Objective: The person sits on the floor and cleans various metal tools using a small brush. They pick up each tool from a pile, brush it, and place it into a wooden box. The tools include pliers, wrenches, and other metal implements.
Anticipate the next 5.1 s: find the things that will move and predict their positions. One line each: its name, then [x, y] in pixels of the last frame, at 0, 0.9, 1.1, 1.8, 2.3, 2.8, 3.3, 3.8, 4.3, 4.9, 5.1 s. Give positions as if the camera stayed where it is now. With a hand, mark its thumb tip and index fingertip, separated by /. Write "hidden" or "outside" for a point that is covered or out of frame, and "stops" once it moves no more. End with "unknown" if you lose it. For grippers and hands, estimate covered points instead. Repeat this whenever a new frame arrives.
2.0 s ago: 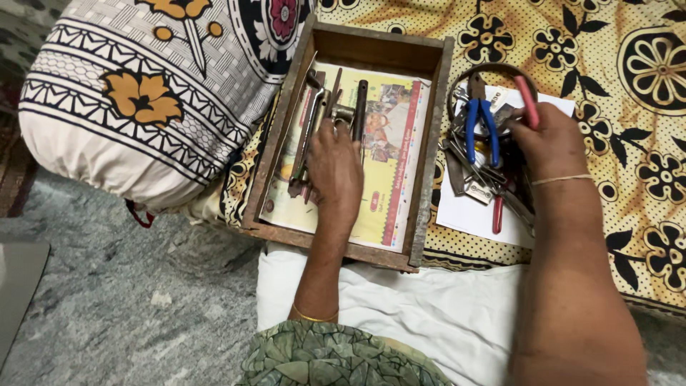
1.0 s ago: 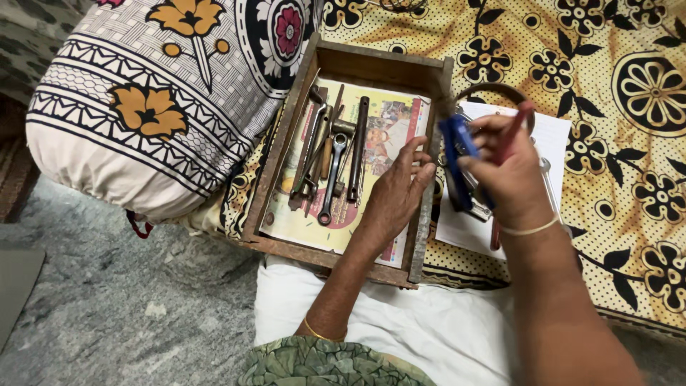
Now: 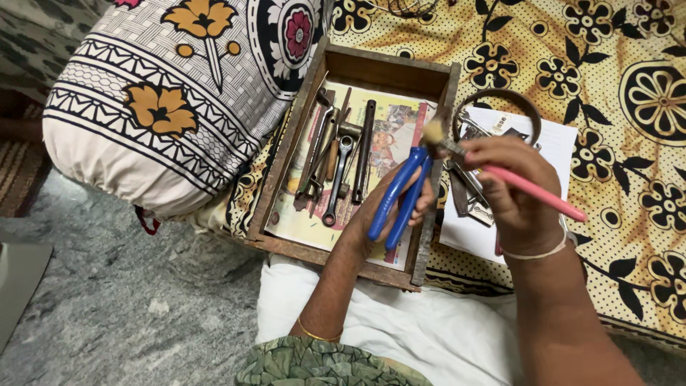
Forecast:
pink-handled paintbrush: [504, 175] [483, 199] [517, 160] [563, 141] [604, 138] [634, 150] [652, 162] [639, 163] [562, 179] [561, 178] [546, 178]
blue-handled pliers: [413, 177] [410, 178] [413, 185] [397, 185] [406, 202] [391, 182] [383, 178] [371, 173] stops
left hand: [416, 169]/[432, 172] [416, 168]/[422, 143] [416, 168]/[417, 141] [393, 179]/[382, 154] [402, 183]/[400, 166] [389, 204]/[406, 184] [399, 202]/[412, 184] [381, 202]/[398, 176] [419, 191]/[418, 172] [422, 186]/[425, 168] [424, 187]/[427, 170]
right hand: [485, 175]/[478, 160] [471, 212]/[459, 210] [493, 163]/[486, 159] [543, 128]/[536, 133] [599, 125]/[586, 138] [634, 141]/[616, 152] [637, 150]/[617, 166] [617, 150]/[604, 164] [548, 190]/[552, 188] [540, 185]/[550, 187] [527, 184]/[538, 186]

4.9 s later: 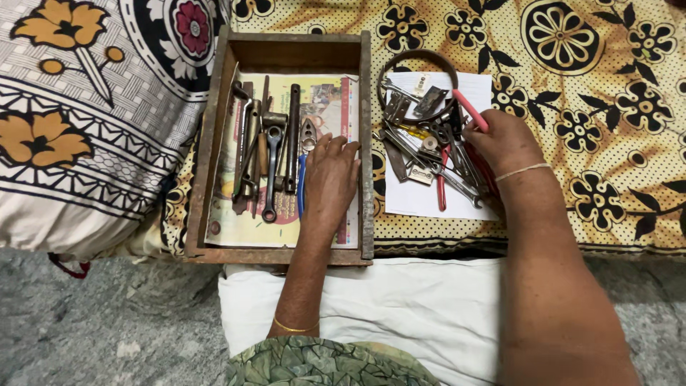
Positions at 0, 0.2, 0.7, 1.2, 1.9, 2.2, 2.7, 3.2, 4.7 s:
pink-handled paintbrush: [482, 127] [470, 130] [467, 100] [469, 95] [490, 72] [565, 75] [525, 103] [454, 123] [493, 103]
large brown ring: [417, 87] [417, 87] [417, 87] [423, 87] [432, 66] [535, 43] [534, 96] [523, 102] [523, 102]
left hand: [356, 164]/[355, 145] [358, 165]/[357, 147] [359, 167]/[357, 150] [360, 171]/[359, 155] [360, 172]/[358, 155] [361, 173]/[359, 156] [359, 173]/[357, 156] [360, 172]/[359, 156] [378, 150]/[381, 152]
right hand: [465, 138]/[475, 138] [453, 139]/[465, 139] [450, 101]/[466, 90] [455, 101]/[468, 96] [456, 68]/[457, 66] [531, 58]/[537, 52] [503, 109]/[504, 106] [444, 139]/[450, 128] [476, 111]/[483, 106]

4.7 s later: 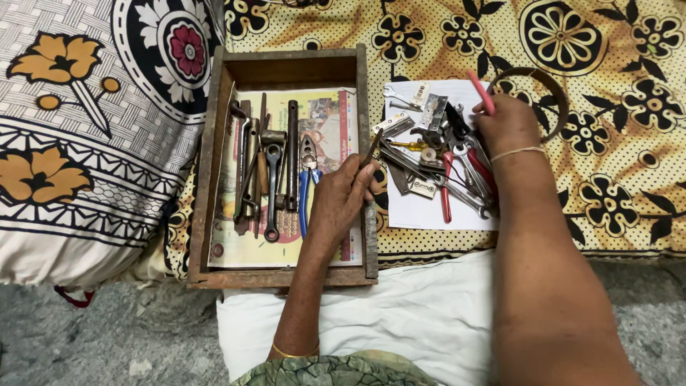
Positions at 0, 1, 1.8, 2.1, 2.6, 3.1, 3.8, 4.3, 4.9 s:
pink-handled paintbrush: [490, 108] [472, 102] [406, 133] [463, 109] [418, 137] [442, 120] [397, 144] [475, 131] [462, 141]
thin metal file: [370, 152] [369, 157] [364, 161] [331, 152] [307, 154] [330, 162] [336, 163] stops
small silver open-ended wrench: hidden hidden [371, 151] [332, 142] [341, 162] [348, 180] stops
flat metal tool with black handle: hidden [443, 110] [429, 88] stops
left hand: [372, 167]/[376, 168] [370, 167]/[375, 166] [365, 168]/[381, 170] [338, 156]/[351, 154] [305, 174]/[303, 159] [338, 182]/[328, 156] [352, 193]/[343, 169] stops
right hand: [473, 117]/[480, 111] [450, 114]/[464, 99] [379, 148]/[376, 132] [437, 111]/[438, 106] [402, 149]/[407, 145] [424, 129]/[426, 123] [394, 158]/[387, 141] [457, 141]/[463, 140] [439, 160]/[448, 154]

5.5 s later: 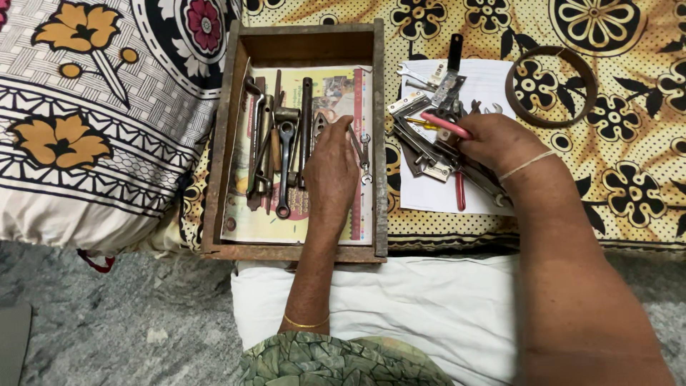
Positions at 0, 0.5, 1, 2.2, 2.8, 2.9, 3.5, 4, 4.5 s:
pink-handled paintbrush: [463, 133] [453, 128] [446, 125] [464, 109] [447, 114] [445, 116] [445, 111] [448, 101] [518, 99]
left hand: [347, 143]/[345, 120] [354, 145]/[349, 128] [358, 144]/[354, 132] [352, 161]/[341, 163] [364, 157]/[355, 156] [366, 158]/[357, 154] [379, 151]/[361, 131] [344, 145]/[339, 141] [363, 157]/[353, 143]
right hand: [459, 148]/[457, 143] [448, 142]/[454, 136] [437, 135]/[448, 128] [451, 119]/[454, 110] [440, 132]/[445, 119] [437, 131]/[439, 114] [420, 126]/[415, 113] [423, 112]/[419, 104] [494, 106]/[495, 101]

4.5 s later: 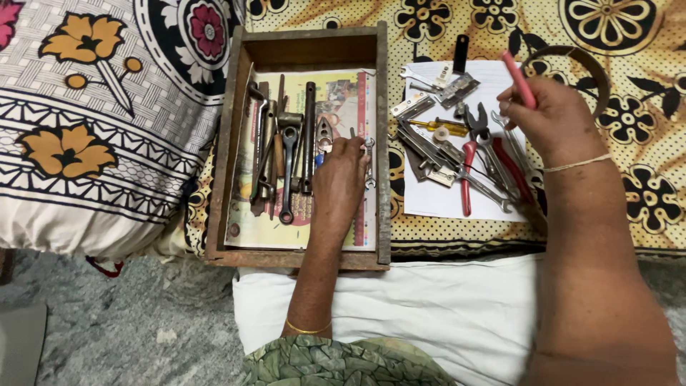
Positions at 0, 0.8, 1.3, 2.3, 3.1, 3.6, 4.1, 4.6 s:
pink-handled paintbrush: [528, 101] [514, 141] [514, 144] [532, 103] [438, 171] [425, 161] [426, 158] [437, 146]
red-handled pliers: [482, 149] [482, 149] [482, 149] [468, 93] [373, 173] [383, 182] [353, 171] [384, 184]
left hand: [368, 159]/[357, 145] [378, 152]/[378, 140] [466, 220]/[478, 209] [420, 196]/[434, 183] [335, 165]/[380, 142] [353, 165]/[402, 171] [312, 167]/[367, 150] [348, 167]/[404, 175]
right hand: [503, 108]/[504, 103] [502, 160]/[502, 134] [515, 159]/[515, 135] [492, 115]/[498, 72] [418, 186]/[412, 172] [392, 186]/[394, 174] [391, 189]/[387, 180] [388, 154]/[390, 141]

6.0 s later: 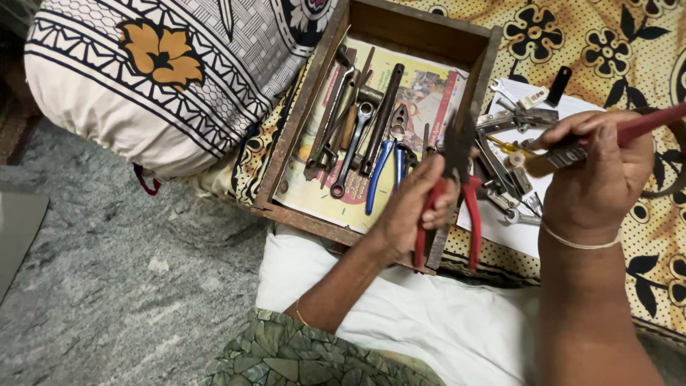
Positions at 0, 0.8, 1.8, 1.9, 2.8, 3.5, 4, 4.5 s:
pink-handled paintbrush: [611, 137] [640, 145] [567, 132] [581, 127] [569, 155] [578, 143] [640, 126] [615, 151]
red-handled pliers: [456, 184] [441, 195] [422, 186] stops
silver metal door latch: hidden hidden [529, 148] [534, 148] [445, 162] [452, 159] [434, 135] [440, 120]
left hand: [435, 158]/[472, 157] [417, 168]/[418, 167] [454, 168]/[459, 155] [458, 165]/[465, 151] [437, 146]/[463, 149] [445, 156]/[452, 150] [428, 146]/[420, 115] [443, 154]/[445, 133]
right hand: [606, 125]/[582, 143] [613, 145]/[604, 147] [532, 134]/[539, 118] [542, 136]/[551, 118] [538, 160]/[524, 154] [528, 131]/[535, 126] [618, 112]/[613, 118] [595, 143]/[584, 155]

